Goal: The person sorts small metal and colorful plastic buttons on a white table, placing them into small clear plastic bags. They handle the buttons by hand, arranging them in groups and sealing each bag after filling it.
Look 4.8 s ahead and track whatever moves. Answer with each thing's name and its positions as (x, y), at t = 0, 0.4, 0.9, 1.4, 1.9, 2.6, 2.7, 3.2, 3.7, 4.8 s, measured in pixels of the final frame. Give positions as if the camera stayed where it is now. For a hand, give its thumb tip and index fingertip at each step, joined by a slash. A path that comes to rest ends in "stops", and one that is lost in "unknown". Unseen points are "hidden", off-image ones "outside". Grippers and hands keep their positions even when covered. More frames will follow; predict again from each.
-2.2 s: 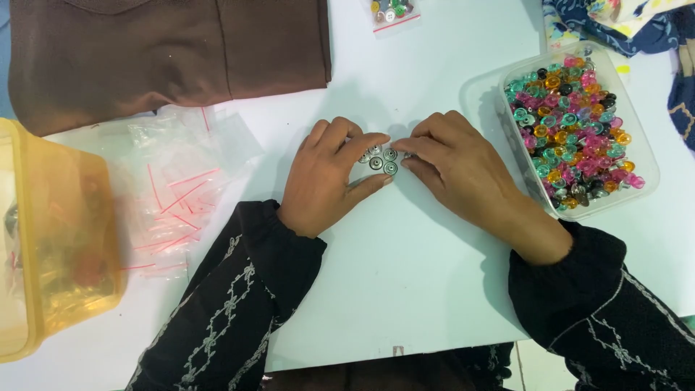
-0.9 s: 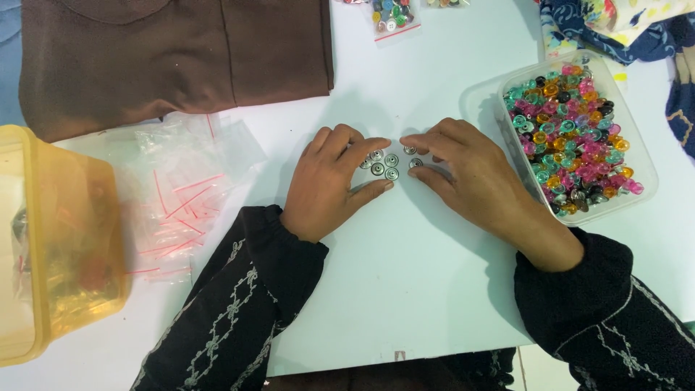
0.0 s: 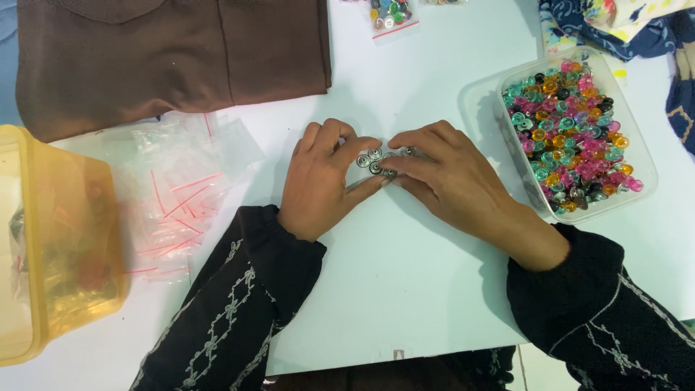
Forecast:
round silver metal button: (416, 161) (417, 161) (407, 165) (407, 166) (407, 166) (407, 166) (407, 166) (407, 166) (408, 167) (406, 176)
right hand: (394, 177)/(382, 162) (413, 164)/(406, 138) (410, 169)/(401, 140) (408, 171)/(400, 138) (406, 173)/(398, 143) (398, 178)/(392, 141) (398, 176)/(392, 141) (391, 174)/(387, 146) (402, 173)/(395, 144) (418, 154)/(407, 146)

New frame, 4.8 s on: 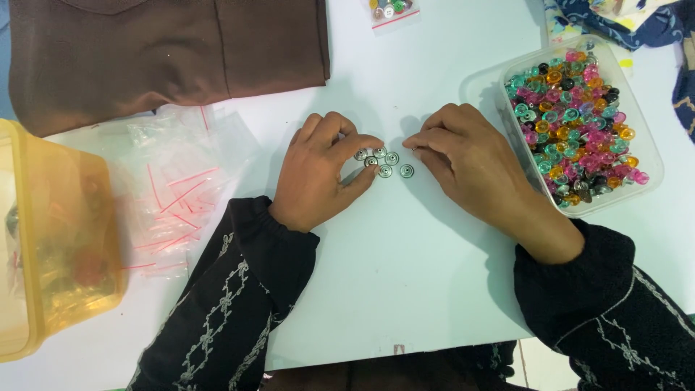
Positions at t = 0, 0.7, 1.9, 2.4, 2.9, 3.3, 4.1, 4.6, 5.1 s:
round silver metal button: (379, 151) (379, 151) (379, 151) hidden hidden hidden (402, 139) (396, 139) (389, 139)
round dark-rimmed metal button: (370, 162) (370, 162) (370, 162) (370, 162) (370, 162) (370, 158) (380, 150) stops
round silver metal button: (384, 171) (384, 171) (384, 171) (384, 171) (392, 163) (399, 156) stops
round silver metal button: (392, 157) (392, 157) (392, 157) (392, 157) (392, 157) (392, 157) (392, 157) (406, 153) (397, 157)
round silver metal button: hidden hidden hidden hidden hidden hidden (425, 142) (414, 142) (404, 142)
round silver metal button: (406, 171) (413, 155) hidden hidden hidden hidden (428, 154) (417, 154) (412, 156)
left hand: (375, 161)/(378, 145) (373, 162)/(378, 138) (362, 159)/(377, 132) (353, 155)/(376, 125) (354, 156)/(374, 128) (361, 161)/(373, 137) (373, 158)/(378, 134) (375, 161)/(388, 139) (378, 163)/(386, 132)
right hand: (418, 147)/(407, 139) (403, 163)/(397, 142) (405, 154)/(391, 137) (407, 149)/(392, 136) (385, 177)/(381, 171) (402, 156)/(395, 144) (415, 164)/(402, 130) (417, 161)/(395, 134) (413, 161)/(392, 134)

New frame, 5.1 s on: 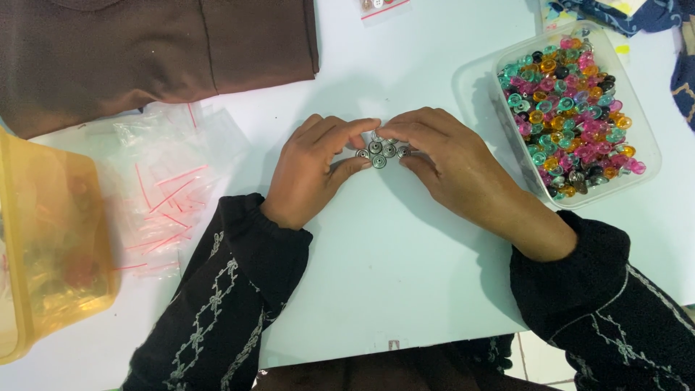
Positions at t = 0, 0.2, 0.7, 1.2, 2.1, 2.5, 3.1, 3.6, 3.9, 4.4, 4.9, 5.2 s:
left hand: (369, 159)/(375, 127) (377, 168)/(374, 123) (384, 164)/(380, 136) (375, 167)/(372, 132) (378, 167)/(372, 135) (372, 159)/(372, 136) (371, 154)/(378, 148) (377, 156)/(370, 136) (376, 154)/(370, 132) (371, 153)/(371, 132) (379, 160)/(371, 127) (370, 156)/(362, 116)
right hand: (404, 156)/(382, 129) (402, 156)/(382, 129) (401, 153)/(386, 134) (401, 161)/(390, 130) (404, 159)/(393, 129) (408, 146)/(399, 131) (399, 149)/(389, 138) (389, 152)/(386, 142) (395, 147)/(387, 125) (400, 155)/(384, 128) (389, 163)/(379, 126) (380, 156)/(367, 118)

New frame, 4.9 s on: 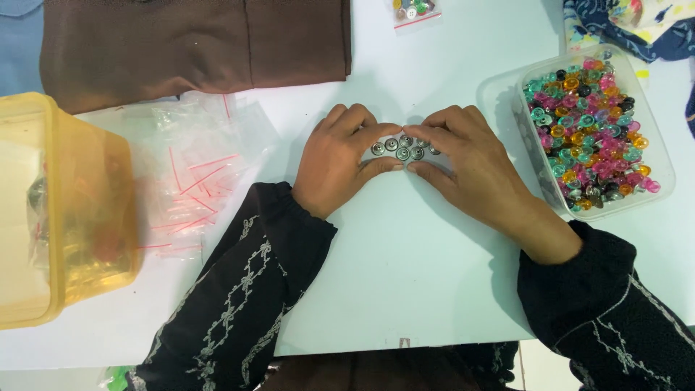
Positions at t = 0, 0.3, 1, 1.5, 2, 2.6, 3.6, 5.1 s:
small clear zip bag with red seal: hidden hidden hidden (208, 168) (218, 163) (360, 179) (357, 185) (348, 193)
left hand: (403, 161)/(397, 129) (394, 157)/(391, 118) (277, 200)/(255, 164) (215, 180)/(169, 132) (179, 184)/(133, 136) (378, 186)/(374, 157) (359, 184)/(354, 184) (366, 193)/(363, 155)
right hand: (412, 165)/(405, 129) (404, 157)/(396, 120) (350, 201)/(343, 170) (214, 173)/(193, 159) (242, 165)/(238, 155) (375, 184)/(368, 156) (373, 181)/(369, 166) (358, 210)/(351, 184)

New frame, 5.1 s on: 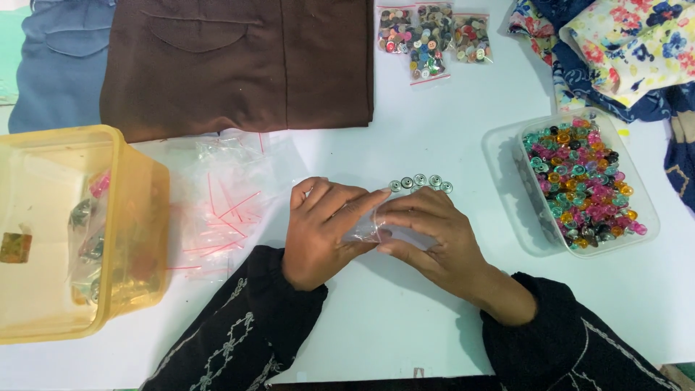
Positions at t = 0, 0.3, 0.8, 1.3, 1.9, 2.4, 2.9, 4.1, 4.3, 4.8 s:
round silver metal button: (394, 186) (394, 186) (394, 186) (394, 186) (400, 185) (394, 193) (386, 205) hidden hidden hidden
small clear zip bag with red seal: (370, 226) (373, 217) (366, 210) (360, 204) (352, 192) (363, 199) (378, 210) (398, 185) (398, 186) (393, 203)
left hand: (385, 227)/(385, 193) (388, 222)/(385, 187) (380, 213)/(376, 182) (375, 206)/(370, 180) (371, 212)/(354, 161) (380, 219)/(366, 169) (398, 230)/(386, 180) (418, 203)/(402, 154) (416, 205)/(402, 159) (427, 219)/(418, 167)
right hand: (380, 242)/(374, 218) (385, 228)/(379, 218) (383, 236)/(372, 204) (382, 235)/(371, 202) (412, 200)/(395, 191) (405, 194)/(397, 189) (398, 211)/(383, 209) (424, 188)/(418, 183) (433, 180)/(423, 176) (418, 199)/(405, 196)

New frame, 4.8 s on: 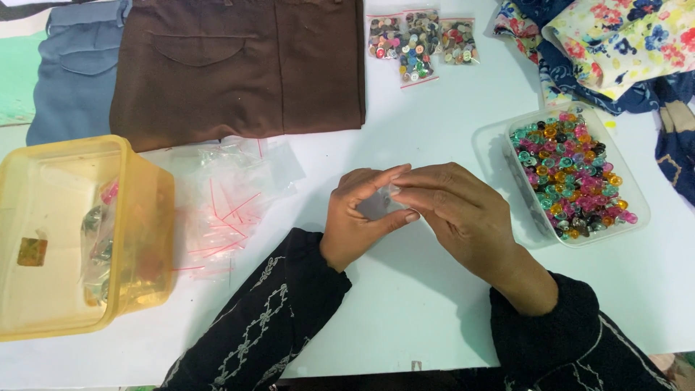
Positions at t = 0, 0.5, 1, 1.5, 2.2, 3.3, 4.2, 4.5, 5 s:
small clear zip bag with red seal: (386, 200) (390, 183) (366, 176) (375, 188) stops
left hand: (419, 215)/(407, 165) (410, 202)/(395, 156) (377, 186)/(370, 149) (393, 204)/(383, 160) stops
right hand: (406, 194)/(392, 191) (425, 176)/(412, 170) (412, 203)/(401, 199) (414, 190)/(403, 188) (422, 180)/(412, 174) (403, 202)/(400, 196) (411, 198)/(406, 191) (408, 198)/(405, 196) (412, 193)/(409, 195)

